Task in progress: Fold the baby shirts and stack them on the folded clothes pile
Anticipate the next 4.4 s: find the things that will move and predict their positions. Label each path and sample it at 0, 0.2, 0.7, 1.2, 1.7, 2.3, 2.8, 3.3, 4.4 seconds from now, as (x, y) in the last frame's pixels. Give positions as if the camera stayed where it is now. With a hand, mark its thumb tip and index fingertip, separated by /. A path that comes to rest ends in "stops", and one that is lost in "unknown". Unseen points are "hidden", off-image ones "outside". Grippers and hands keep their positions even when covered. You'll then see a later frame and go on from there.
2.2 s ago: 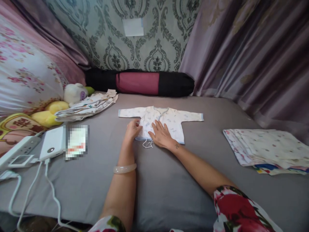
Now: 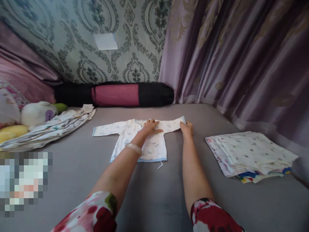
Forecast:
left hand: (163, 131)/(160, 124) (163, 132)/(160, 122) (161, 131)/(160, 122) (142, 140)/(143, 132) (141, 141)/(140, 133) (141, 141)/(137, 127) (142, 140)/(142, 130) (145, 141)/(142, 131) (129, 134)/(131, 131)
right hand: (182, 123)/(181, 123) (181, 119)/(179, 117) (168, 118)/(166, 115) (145, 124)/(147, 120) (140, 131)/(140, 124) (138, 130)/(138, 125) (143, 129)/(142, 124) (146, 125)/(148, 120) (133, 126)/(135, 120)

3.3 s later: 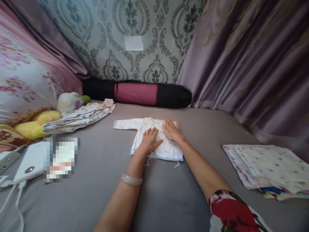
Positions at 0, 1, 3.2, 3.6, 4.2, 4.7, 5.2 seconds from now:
left hand: (162, 140)/(159, 130) (147, 131)/(148, 129) (117, 122)/(119, 120) (119, 122)/(117, 120) (146, 117)/(148, 114) (155, 126)/(156, 120) (144, 135)/(150, 128)
right hand: (163, 125)/(164, 120) (150, 125)/(151, 119) (135, 124)/(130, 121) (141, 125)/(141, 124) (142, 122)/(141, 122) (162, 117)/(155, 122) (165, 127)/(165, 125)

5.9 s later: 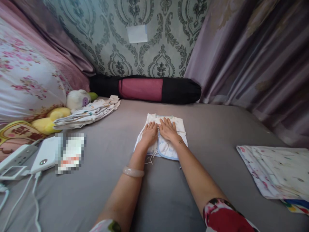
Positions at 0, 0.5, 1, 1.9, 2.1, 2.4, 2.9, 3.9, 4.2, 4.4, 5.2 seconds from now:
left hand: (157, 131)/(159, 125) (153, 127)/(157, 123) (145, 123)/(146, 120) (154, 129)/(157, 125) (154, 130)/(157, 125) (156, 129)/(158, 123) (161, 131)/(159, 125) (158, 145)/(156, 136) (157, 145)/(157, 136) (153, 142)/(153, 133) (144, 149)/(142, 138)
right hand: (159, 125)/(160, 120) (159, 124)/(160, 121) (146, 122)/(147, 116) (157, 123)/(158, 118) (158, 123)/(158, 118) (163, 121)/(164, 116) (167, 124)/(169, 118) (161, 146)/(161, 136) (161, 146)/(161, 136) (170, 143)/(169, 132) (184, 153)/(182, 147)

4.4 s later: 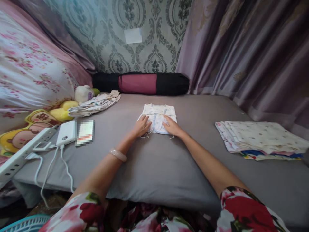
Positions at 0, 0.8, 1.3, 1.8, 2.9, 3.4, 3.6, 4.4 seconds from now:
white baby shirt with blue trim: (158, 119) (158, 119) (158, 118) (159, 112) (160, 108) stops
left hand: (150, 123)/(150, 117) (143, 127)/(141, 120) (138, 126)/(142, 124) (142, 115)/(143, 114) (146, 105)/(148, 104) (145, 105)/(144, 106) (143, 105)/(143, 105) (155, 109)/(157, 106)
right hand: (163, 123)/(163, 116) (174, 128)/(173, 125) (175, 128)/(173, 128) (175, 115)/(173, 113) (175, 104)/(174, 103) (175, 106)/(175, 106) (176, 107)/(176, 106) (157, 108)/(155, 105)

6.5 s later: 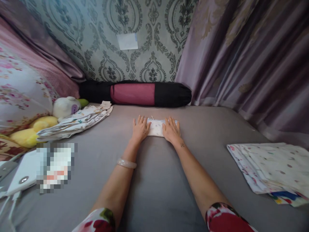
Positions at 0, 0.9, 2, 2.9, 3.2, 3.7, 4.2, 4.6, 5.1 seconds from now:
left hand: (150, 123)/(148, 118) (155, 127)/(156, 123) (141, 125)/(143, 123) (134, 123)/(137, 120) (133, 123)/(136, 120) (133, 124)/(135, 119) (144, 123)/(148, 118) (149, 127)/(151, 124) (151, 125)/(154, 122)
right hand: (164, 125)/(166, 119) (158, 127)/(158, 121) unknown

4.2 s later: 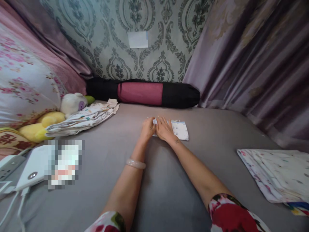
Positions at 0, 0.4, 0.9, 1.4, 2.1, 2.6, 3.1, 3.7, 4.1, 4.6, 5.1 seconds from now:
white baby shirt with blue trim: (166, 129) (166, 129) (166, 129) (166, 129) (166, 129) (166, 128) (166, 129) (166, 128) (171, 124) (175, 135) (174, 148)
left hand: (151, 123)/(155, 118) (156, 127)/(158, 125) (159, 125)/(161, 122) (162, 127)/(162, 124) (158, 126)/(157, 122) (152, 121)/(154, 122) (153, 122)/(153, 120) (150, 119)/(153, 118) (154, 116)/(155, 115) (153, 131)/(158, 129) (149, 151)/(157, 150)
right hand: (156, 124)/(156, 118) (159, 128)/(158, 122) (165, 125)/(165, 120) (167, 126)/(168, 122) (176, 125)/(179, 121) (178, 124)/(177, 125) (175, 123)/(177, 120) (180, 124)/(178, 122) (188, 119)/(185, 117) (197, 136)/(191, 134) (198, 155)/(191, 155)

